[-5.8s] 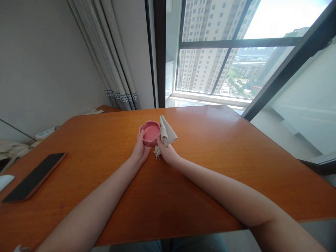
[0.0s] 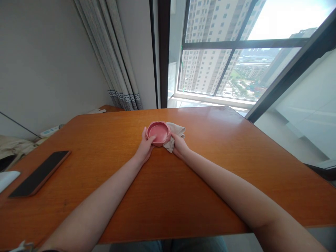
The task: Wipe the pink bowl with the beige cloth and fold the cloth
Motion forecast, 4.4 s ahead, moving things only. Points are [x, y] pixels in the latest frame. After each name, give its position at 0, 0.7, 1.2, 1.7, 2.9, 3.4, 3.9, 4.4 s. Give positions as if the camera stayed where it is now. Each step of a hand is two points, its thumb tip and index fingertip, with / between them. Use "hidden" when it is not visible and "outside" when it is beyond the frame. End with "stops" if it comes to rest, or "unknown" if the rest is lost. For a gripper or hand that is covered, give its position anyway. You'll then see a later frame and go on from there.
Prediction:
pink bowl: [159, 133] [156, 133] [159, 133] [158, 133] [156, 135] [152, 134] [150, 135] [154, 135]
beige cloth: [175, 134] [174, 134] [176, 134] hidden [173, 134] [168, 141] [168, 140] [167, 153]
left hand: [154, 133]/[152, 126] [149, 132]/[149, 128] [152, 131]/[151, 127] [152, 131]/[151, 126] [147, 130]/[150, 129] [143, 130]/[146, 127] [140, 131]/[142, 129] [144, 131]/[146, 128]

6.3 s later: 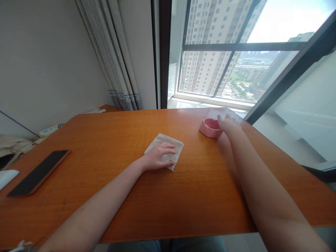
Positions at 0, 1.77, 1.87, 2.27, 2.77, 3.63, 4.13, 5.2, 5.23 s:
beige cloth: [165, 149] [152, 141] [155, 142] [160, 143] [166, 142] [166, 138] [152, 136] [159, 140] [159, 140]
left hand: [174, 165]/[176, 155] [136, 129]/[134, 128] unknown
right hand: [218, 116]/[223, 116] [165, 150]/[166, 147] [170, 148]/[168, 146] [174, 137]/[174, 134] [166, 141]/[170, 132] [175, 135]/[182, 128] [169, 141]/[167, 137] [163, 143]/[161, 140] [162, 145]/[160, 141]

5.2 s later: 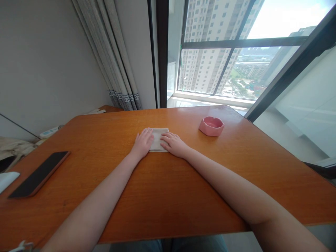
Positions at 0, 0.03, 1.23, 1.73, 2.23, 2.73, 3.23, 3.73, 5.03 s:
pink bowl: [212, 126] [212, 126] [212, 126] [212, 126] [212, 126] [212, 126] [212, 126] [210, 124] [106, 128]
beige cloth: [156, 140] [156, 140] [227, 152] stops
left hand: [155, 138]/[155, 132] [155, 139]/[154, 132] [159, 141]/[155, 145] [161, 151]/[164, 150] [161, 151]/[164, 150] [161, 151]/[164, 150] [162, 150]/[163, 150] [164, 150]/[164, 151] [119, 132]/[115, 131]
right hand: [162, 142]/[160, 139] [161, 144]/[160, 141] [208, 132]/[204, 135] [162, 148]/[153, 144] [161, 148]/[154, 143] [161, 148]/[154, 143] [162, 146]/[154, 142] [206, 133]/[210, 127] [173, 143]/[166, 136]

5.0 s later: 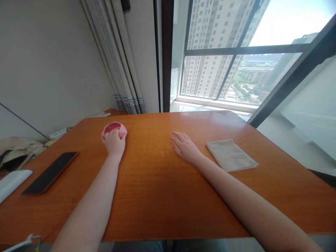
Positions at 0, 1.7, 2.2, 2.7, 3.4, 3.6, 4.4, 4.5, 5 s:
beige cloth: [231, 155] [118, 161] [95, 161] stops
left hand: [124, 134]/[121, 134] [125, 160]/[120, 157] [138, 147]/[138, 141] [171, 150]/[171, 152] [172, 147]/[175, 148] [172, 147]/[173, 151] [172, 147]/[173, 151] [172, 147]/[173, 152] [126, 134]/[126, 129]
right hand: [176, 146]/[170, 139] [189, 138]/[189, 138] [185, 140]/[184, 140] [172, 147]/[173, 149] [173, 145]/[172, 147] [173, 145]/[173, 149] stops

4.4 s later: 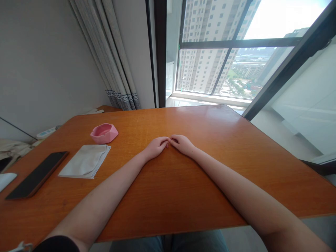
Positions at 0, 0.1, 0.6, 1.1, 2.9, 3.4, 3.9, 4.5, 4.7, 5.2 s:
pink bowl: [104, 133] [104, 133] [103, 132] [109, 129] [162, 135] [162, 135] [162, 134] [162, 133] [164, 133] [153, 134]
beige cloth: [86, 161] [86, 161] [86, 161] [86, 161] hidden [99, 154] [170, 136] [165, 141] [166, 143] [161, 145]
left hand: [168, 142]/[169, 147] [168, 143]/[169, 147] [119, 131]/[119, 126] [120, 134]/[115, 135] unknown
right hand: [169, 140]/[170, 145] [169, 141]/[170, 146] [168, 140]/[171, 146] [169, 138]/[169, 143] [167, 146]/[167, 133] [170, 137]/[167, 129] [174, 132]/[169, 127] [167, 142]/[164, 140] [167, 142]/[166, 142] [164, 146]/[159, 146]

